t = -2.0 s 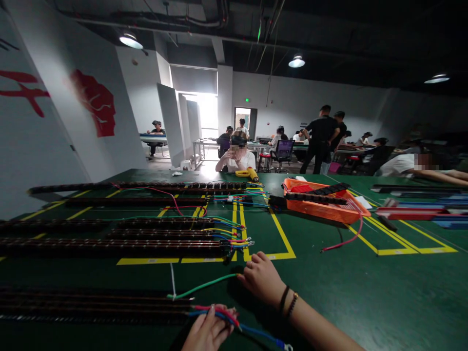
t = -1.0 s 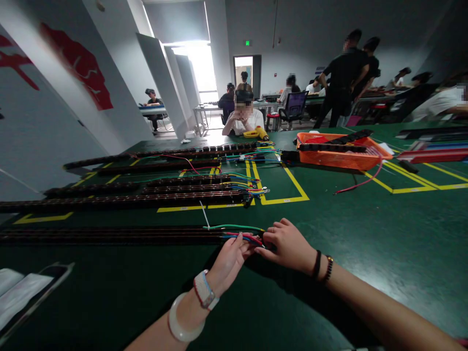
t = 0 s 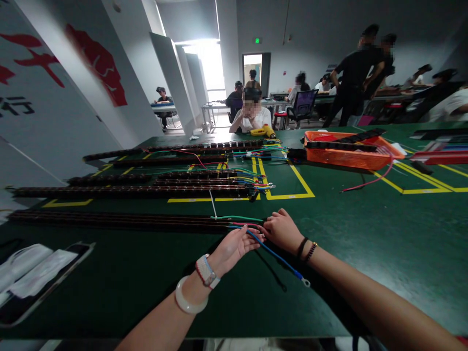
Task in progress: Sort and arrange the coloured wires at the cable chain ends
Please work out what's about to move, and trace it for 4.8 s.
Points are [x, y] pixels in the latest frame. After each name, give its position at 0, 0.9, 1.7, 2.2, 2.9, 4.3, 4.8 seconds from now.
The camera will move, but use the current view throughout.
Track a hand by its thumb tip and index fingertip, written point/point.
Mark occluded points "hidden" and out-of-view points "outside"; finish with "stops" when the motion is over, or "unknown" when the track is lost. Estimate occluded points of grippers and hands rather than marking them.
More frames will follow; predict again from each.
black cable chain with coloured wires and white zip tie: [132, 221] [132, 222] [132, 223] [131, 224] [127, 224] [147, 190] [141, 189]
left hand: [248, 224]/[259, 230] [259, 234]/[270, 245] [264, 236]/[271, 248] [261, 238]/[260, 251] [165, 230]/[132, 228] [188, 199]/[158, 198] [188, 198]/[153, 197]
right hand: [259, 226]/[268, 234] [271, 235]/[284, 246] [270, 241]/[282, 250] [275, 210]/[278, 218] [230, 232]/[242, 226] [231, 199]/[239, 196] [241, 169]/[245, 164]

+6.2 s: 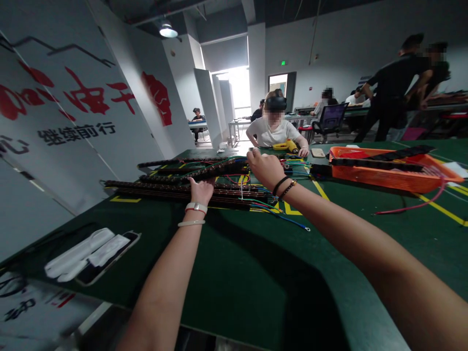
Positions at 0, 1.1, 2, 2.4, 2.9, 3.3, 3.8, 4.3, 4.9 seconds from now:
black cable chain with coloured wires and loose green wire: [196, 175] [183, 172] [173, 221] [174, 221] [179, 220] [181, 218] [181, 218] [181, 218] [178, 220]
left hand: [188, 178]/[205, 170] [163, 184]/[181, 179] [238, 274]/[253, 268] [298, 275]/[310, 286] [302, 267]/[301, 281] [291, 258]/[298, 273] [290, 257]/[298, 273] [296, 264]/[298, 281] [295, 295]/[288, 295]
right hand: [253, 159]/[251, 158] [263, 210]/[264, 209] [269, 242]/[270, 237] [267, 244]/[272, 251] [269, 246]/[271, 243] [275, 235]/[280, 224] [276, 235]/[281, 224] [276, 236]/[281, 225] [266, 254]/[278, 252]

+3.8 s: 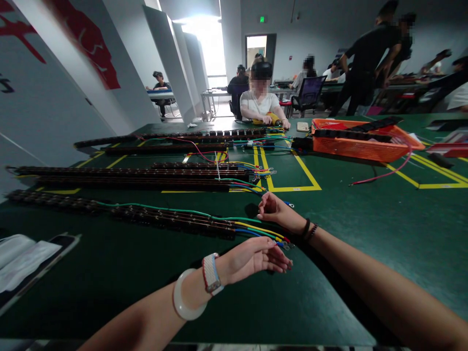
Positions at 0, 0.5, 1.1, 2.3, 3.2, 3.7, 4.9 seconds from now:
black cable chain with coloured wires and loose green wire: [126, 212] [126, 212] [121, 216] [123, 215] [124, 214] [120, 215] [113, 216]
left hand: [276, 242]/[285, 257] [282, 248]/[285, 266] [281, 280]/[274, 280] [283, 280]/[271, 278] [284, 262]/[271, 276] [257, 220]/[278, 240] [258, 224]/[265, 224]
right hand: [259, 218]/[264, 205] [259, 218]/[264, 205] [248, 239]/[262, 235] [247, 236]/[257, 236] [248, 237]/[259, 235] [254, 226]/[260, 231] [271, 243]/[273, 236]

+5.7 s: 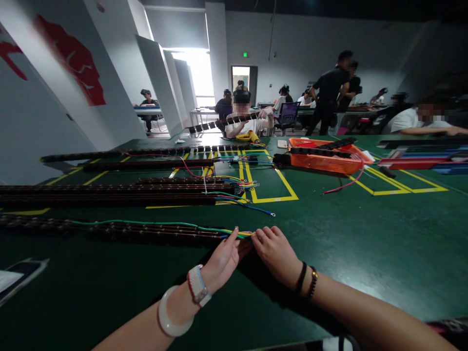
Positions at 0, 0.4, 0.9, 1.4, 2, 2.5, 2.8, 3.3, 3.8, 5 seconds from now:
left hand: [245, 231]/[250, 233] [238, 226]/[247, 230] [243, 231]/[246, 235] [242, 231]/[247, 235] [242, 232]/[250, 236] [244, 233]/[252, 236] [244, 232]/[251, 235] [242, 231]/[251, 238] [243, 233]/[250, 239] [254, 239]/[259, 253]
right hand: [257, 244]/[253, 240] [260, 234]/[257, 232] [263, 222]/[256, 218] [256, 239]/[263, 242] [253, 223]/[262, 225] [257, 235]/[267, 239] [256, 240]/[266, 244] [253, 228]/[263, 232] [255, 253]/[265, 251] [253, 234]/[254, 218]

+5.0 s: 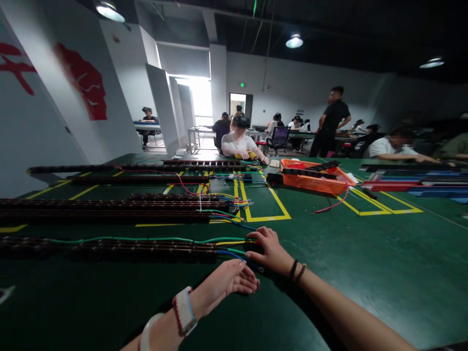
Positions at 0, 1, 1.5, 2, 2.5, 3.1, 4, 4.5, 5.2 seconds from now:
black cable chain with coloured wires and loose green wire: [91, 251] [90, 249] [94, 250] [95, 249] [93, 253] [98, 249] [104, 247] stops
left hand: [247, 261]/[252, 277] [241, 256]/[247, 260] [241, 251]/[244, 251] [242, 249]/[247, 247] stops
right hand: [246, 256]/[248, 239] [240, 254]/[248, 256] [242, 261]/[238, 253] [258, 259]/[259, 254] [262, 274]/[268, 281] [255, 239]/[262, 244] [260, 267]/[268, 265] [257, 246]/[264, 249] [255, 261]/[267, 261]

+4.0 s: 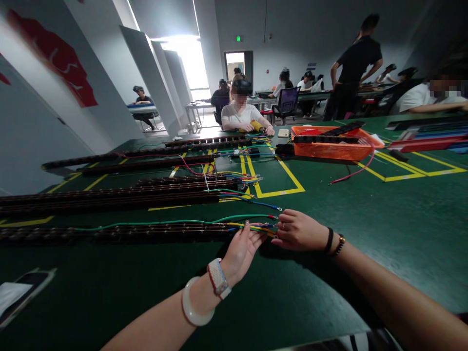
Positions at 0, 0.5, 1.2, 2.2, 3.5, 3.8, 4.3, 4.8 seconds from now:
left hand: [251, 221]/[260, 222] [251, 223]/[260, 227] [253, 224]/[261, 225] [254, 228]/[263, 237] [281, 246]/[285, 274] [285, 252]/[289, 276] [284, 254]/[289, 274] [287, 255]/[287, 273]
right hand: [275, 241]/[282, 238] [270, 220]/[277, 222] [269, 237]/[281, 236] [267, 229]/[274, 235] [264, 238]/[277, 243] [262, 241]/[276, 248] [269, 225]/[280, 236] [273, 210]/[272, 206]

